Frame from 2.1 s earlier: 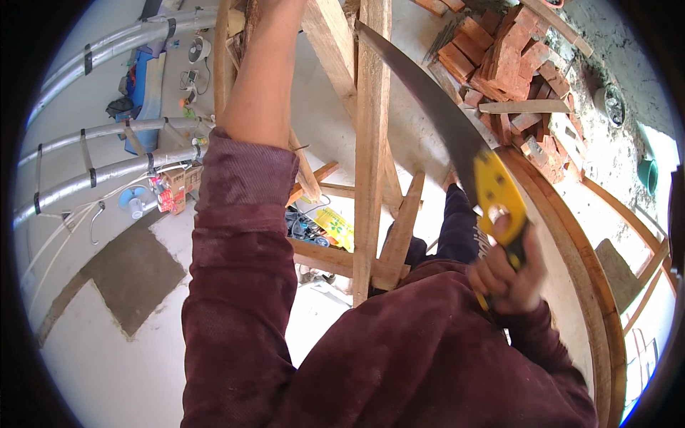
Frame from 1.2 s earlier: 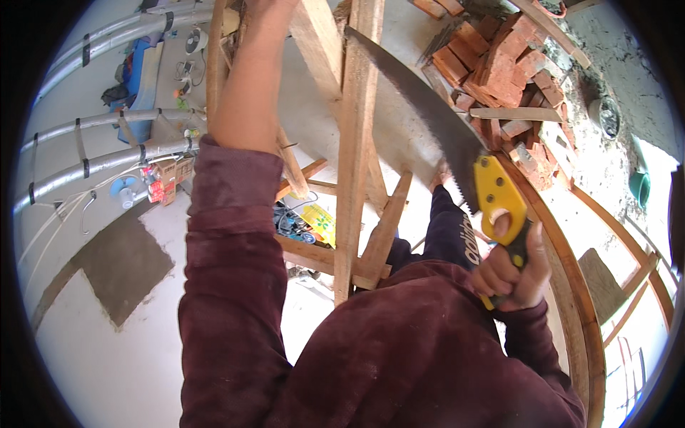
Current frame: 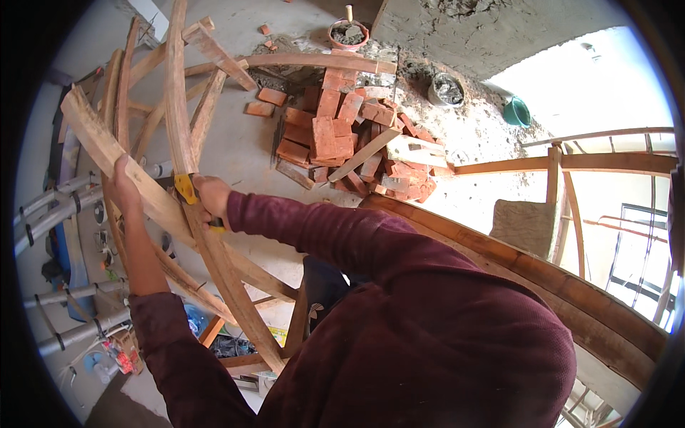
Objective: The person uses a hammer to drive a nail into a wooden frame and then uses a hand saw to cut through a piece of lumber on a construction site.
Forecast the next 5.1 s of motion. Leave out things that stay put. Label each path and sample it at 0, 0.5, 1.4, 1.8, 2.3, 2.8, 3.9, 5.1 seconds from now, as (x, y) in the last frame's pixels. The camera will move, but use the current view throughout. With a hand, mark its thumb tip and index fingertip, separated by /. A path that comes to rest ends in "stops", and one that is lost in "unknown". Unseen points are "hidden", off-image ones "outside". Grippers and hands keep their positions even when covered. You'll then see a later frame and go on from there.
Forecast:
hand saw with yellow and black handle: (179, 183) (264, 226) (265, 214) (242, 204) (246, 216) (261, 228) (183, 204) (211, 199)
left hand: (123, 155)/(125, 158) (116, 160)/(118, 161) (116, 165)/(124, 166) (125, 161)/(133, 165) (121, 166)/(132, 173) (121, 169)/(129, 167) (110, 183)/(114, 175) (130, 159)/(133, 162)
right hand: (194, 172)/(189, 190) (329, 216)/(305, 242) (338, 212)/(308, 221) (275, 198)/(262, 209) (300, 207)/(277, 229) (315, 232)/(296, 243) (217, 207)/(212, 236) (249, 189)/(245, 206)

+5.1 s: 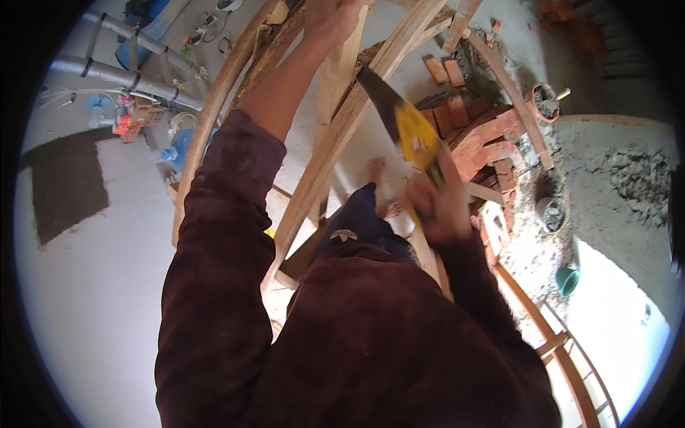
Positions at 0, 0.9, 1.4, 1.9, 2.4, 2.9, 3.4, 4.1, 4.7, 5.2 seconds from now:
hand saw with yellow and black handle: (400, 113) (381, 67) (383, 69) (381, 68) (382, 71) (384, 75) (367, 67) (394, 73) (376, 77) (383, 85)
left hand: outside outside outside outside outside/(368, 2) outside/(390, 11) outside outside outside outside
right hand: (440, 149)/(420, 154) (422, 89)/(404, 85) (428, 83)/(415, 89) (424, 84)/(417, 100) (428, 92)/(410, 102) (418, 95)/(395, 99) (400, 94)/(377, 103) (424, 94)/(406, 97) (403, 101)/(385, 112) (413, 112)/(391, 116)

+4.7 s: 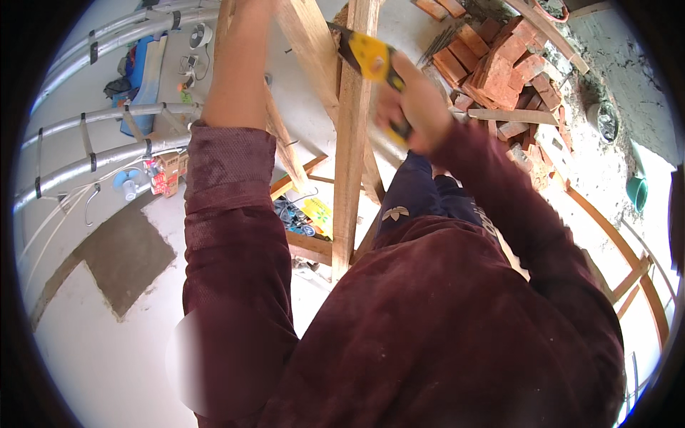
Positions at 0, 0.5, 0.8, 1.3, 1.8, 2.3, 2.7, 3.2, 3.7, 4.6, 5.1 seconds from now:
hand saw with yellow and black handle: (353, 48) (364, 52) (397, 112) (350, 39) (342, 23) (340, 21) (450, 46) (449, 42) (428, 48) (479, 73) (489, 71)
right hand: (394, 59)/(382, 79) (412, 66)/(390, 80) (448, 132)/(421, 143) (396, 52)/(381, 72) (406, 23)/(405, 48) (401, 25)/(401, 44) (525, 41)/(498, 62) (519, 37)/(497, 54) (512, 46)/(483, 66) (552, 74)/(515, 83) (570, 69)/(538, 81)

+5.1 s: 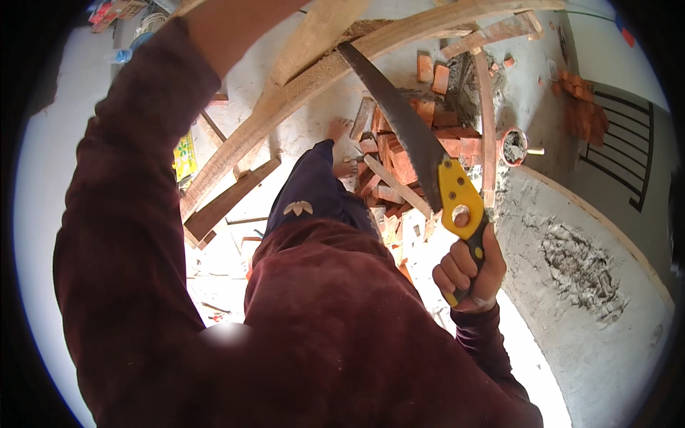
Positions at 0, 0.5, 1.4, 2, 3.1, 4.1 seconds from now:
hand saw with yellow and black handle: (436, 166) (411, 157) (427, 180) (397, 110) (408, 205) (429, 176)
left hand: outside outside outside outside (333, 21)/(346, 32) outside
right hand: (492, 217)/(463, 204) (469, 218)/(435, 203) (479, 239)/(449, 226) (439, 162)/(404, 154) (401, 226)/(392, 222) (443, 226)/(424, 212)

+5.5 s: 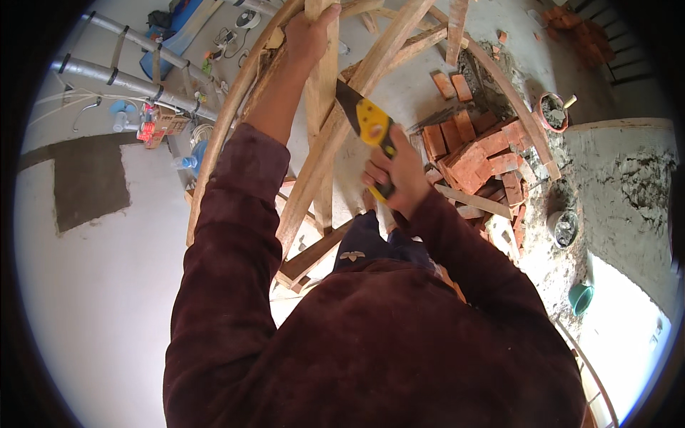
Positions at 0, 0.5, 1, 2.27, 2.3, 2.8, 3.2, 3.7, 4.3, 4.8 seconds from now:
hand saw with yellow and black handle: (359, 109) (349, 105) (348, 100) (345, 94) (342, 97) (340, 94) (352, 141) (402, 197) (346, 106) (361, 122)
left hand: (330, 10)/(328, 11) (335, 7)/(333, 9) (345, 9)/(341, 22) (341, 5)/(343, 7) (338, 7)/(341, 10) (346, 9)/(345, 15) (339, 10)/(337, 14) (320, 7)/(319, 7) (350, 17)/(342, 23) (350, 14)/(345, 23)
right hand: (403, 138)/(381, 146) (387, 140)/(371, 142) (388, 125)/(367, 131) (373, 121)/(355, 125) (374, 127)/(355, 130) (372, 115)/(355, 120) (393, 167)/(369, 170) (453, 233)/(422, 237) (398, 128)/(378, 139) (413, 154)/(391, 152)

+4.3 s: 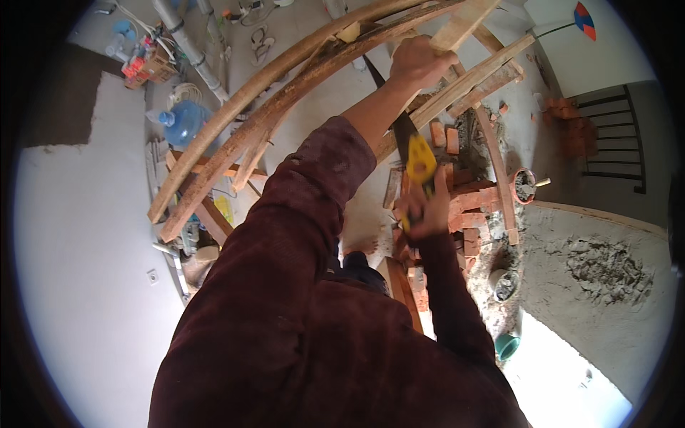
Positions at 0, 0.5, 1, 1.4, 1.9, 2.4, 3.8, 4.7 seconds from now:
hand saw with yellow and black handle: (410, 139) (418, 160) (421, 202) (436, 242) (420, 204) (400, 131) (400, 134) (397, 125)
left hand: (451, 65)/(434, 62) (461, 67)/(445, 68) (452, 62)/(435, 68) (447, 59)/(426, 66) (453, 59)/(433, 66) (449, 58)/(430, 62) (450, 52)/(433, 48) (332, 202)/(312, 196)
right hand: (446, 179)/(429, 182) (454, 206)/(435, 196) (453, 235)/(433, 225) (457, 283)/(450, 269) (442, 240)/(424, 228) (427, 158)/(402, 155) (414, 167)/(393, 165) (420, 149)/(397, 149)

